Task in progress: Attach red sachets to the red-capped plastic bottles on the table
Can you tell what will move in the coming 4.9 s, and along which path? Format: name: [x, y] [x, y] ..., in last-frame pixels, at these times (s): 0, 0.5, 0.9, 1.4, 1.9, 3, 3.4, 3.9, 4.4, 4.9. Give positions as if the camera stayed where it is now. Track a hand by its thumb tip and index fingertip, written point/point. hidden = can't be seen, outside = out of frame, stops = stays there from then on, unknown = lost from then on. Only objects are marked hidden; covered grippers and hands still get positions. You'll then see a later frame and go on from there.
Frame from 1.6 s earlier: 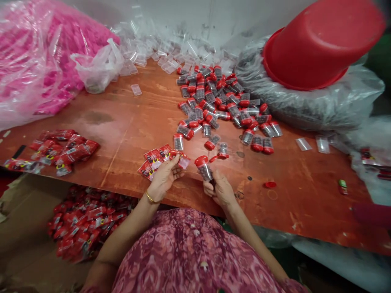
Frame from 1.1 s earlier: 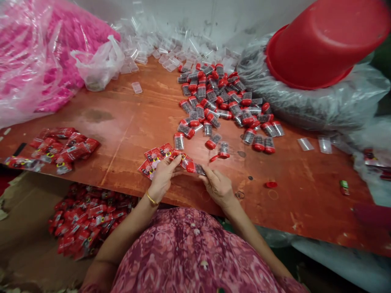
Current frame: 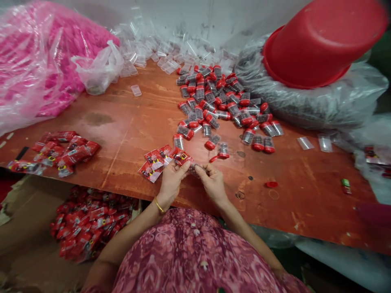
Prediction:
red-capped clear plastic bottle: [223, 151] [223, 151] [223, 151] [223, 151] [221, 154] [213, 171] [215, 171] [214, 170] [211, 172] [202, 165]
right hand: [195, 167]/[196, 171] [194, 166]/[195, 171] [194, 172]/[191, 170] [209, 156]/[211, 158] [217, 158]/[224, 163] [229, 152]/[229, 150] [234, 155]/[230, 156] [241, 152]/[234, 156] [216, 157]/[210, 159] [201, 175]/[201, 155]

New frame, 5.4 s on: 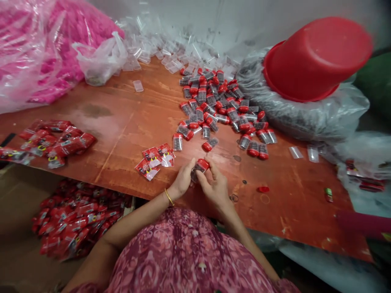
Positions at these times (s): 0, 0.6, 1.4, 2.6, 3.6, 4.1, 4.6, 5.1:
red-capped clear plastic bottle: [200, 168] [206, 163] [209, 159] [210, 161] [204, 177] [208, 168] [208, 162] [208, 182]
red printed sachet: hidden [167, 152] [181, 154] [178, 154] [191, 162] [181, 162] [190, 166] [188, 167]
right hand: [197, 173]/[201, 161] [209, 159]/[212, 151] [187, 158]/[186, 168] [210, 168]/[211, 159] [196, 181]/[193, 179] [202, 171]/[201, 170] [196, 165]/[201, 162] [202, 188]/[200, 186]

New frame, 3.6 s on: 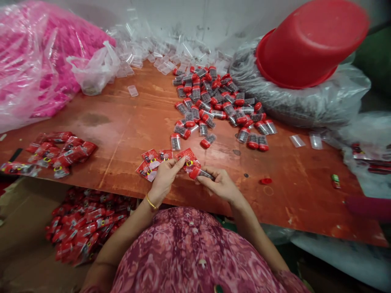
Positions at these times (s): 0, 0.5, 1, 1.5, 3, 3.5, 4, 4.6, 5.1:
red-capped clear plastic bottle: [202, 173] [205, 165] [205, 159] [205, 179] [187, 168] [189, 169] [187, 165] [185, 169] [189, 162]
red printed sachet: [189, 160] [179, 161] [188, 164] [186, 165] [176, 153] [176, 157] [177, 150] [178, 152] [186, 155]
left hand: [189, 158]/[188, 164] [195, 169]/[190, 167] [194, 166]/[191, 168] [188, 159]/[185, 165] [187, 158]/[188, 159] [189, 161]/[196, 163] [188, 161]/[193, 159] [190, 156]/[195, 155] [197, 163]/[203, 167]
right hand: [195, 178]/[193, 177] [200, 168]/[200, 167] [194, 163]/[200, 159] [200, 185]/[199, 183] [195, 169]/[187, 174] [195, 170]/[191, 181] [192, 168]/[185, 179] [191, 171]/[184, 179] [198, 171]/[190, 183]

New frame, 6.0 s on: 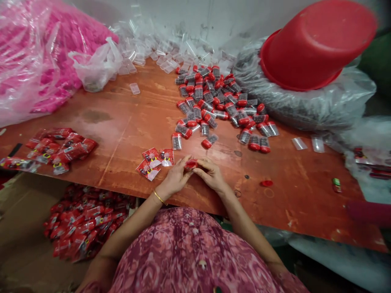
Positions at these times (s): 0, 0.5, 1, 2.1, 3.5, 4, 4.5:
red-capped clear plastic bottle: [191, 165] [194, 168] [195, 166] [85, 203] hidden hidden hidden
red printed sachet: [191, 164] [194, 166] [195, 165] [89, 201] hidden hidden hidden
red-capped clear plastic bottle: [209, 142] [209, 142] [209, 142] [207, 141] [203, 150] [203, 150] [206, 160]
red printed sachet: [167, 157] [167, 157] [167, 157] [167, 157] [177, 156] [176, 159] [174, 156]
left hand: [193, 170]/[194, 157] [191, 173]/[194, 162] [189, 171]/[194, 164] [95, 203]/[90, 202] [179, 157]/[181, 161] [177, 154]/[176, 159] [174, 150]/[174, 156]
right hand: [195, 170]/[190, 163] [194, 172]/[189, 169] [192, 174]/[188, 163] [210, 146]/[204, 138] [183, 157]/[182, 166] [192, 157]/[188, 157] [204, 166]/[201, 166]

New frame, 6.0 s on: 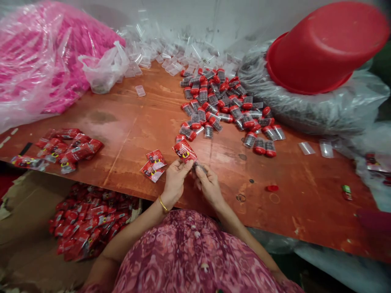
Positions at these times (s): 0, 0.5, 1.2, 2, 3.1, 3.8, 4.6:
red-capped clear plastic bottle: [196, 166] [192, 166] [184, 168] [172, 167] hidden hidden hidden
red printed sachet: [185, 151] [183, 150] [173, 154] [169, 160] hidden hidden hidden
red printed sachet: [156, 160] [156, 160] [156, 160] [156, 160] [156, 160] [164, 152] [168, 151]
red-capped clear plastic bottle: hidden hidden hidden hidden [214, 132] [220, 138] [220, 138]
left hand: [195, 161]/[191, 160] [191, 158]/[195, 164] [185, 159]/[184, 161] [176, 168]/[176, 170] unknown
right hand: [195, 167]/[192, 170] [196, 164]/[191, 170] [183, 169]/[182, 172] [169, 173]/[179, 176] [198, 153]/[197, 144] [165, 157]/[166, 147] [174, 149]/[169, 148]

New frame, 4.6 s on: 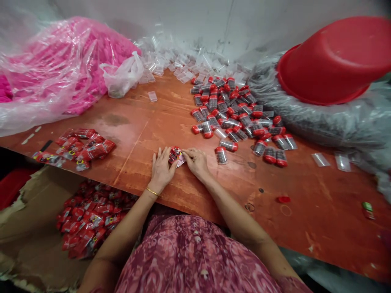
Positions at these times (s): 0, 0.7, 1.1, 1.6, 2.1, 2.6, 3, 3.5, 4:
red-capped clear plastic bottle: [221, 155] [221, 155] [221, 155] [221, 155] [221, 154] [222, 157] [219, 176] [216, 183] [213, 175]
red printed sachet: [177, 155] [189, 147] [191, 145] [194, 151] [194, 152] [194, 153] [204, 160] [201, 165] [202, 157]
red printed sachet: [180, 161] [180, 161] [181, 158] [179, 153] stops
left hand: [176, 160]/[170, 148] [182, 147]/[179, 152] [181, 150]/[176, 153] [200, 152]/[197, 155] [196, 149]/[192, 152] [193, 149]/[191, 154] [205, 157]/[201, 161] [207, 156]/[200, 163] [210, 164]/[200, 160]
right hand: [182, 153]/[178, 151] [188, 148]/[187, 146] [198, 144]/[193, 146] [202, 148]/[199, 158] [210, 155]/[217, 150] [223, 161]/[224, 160] [221, 176]/[220, 173] [221, 181]/[217, 180] [213, 175]/[211, 172]

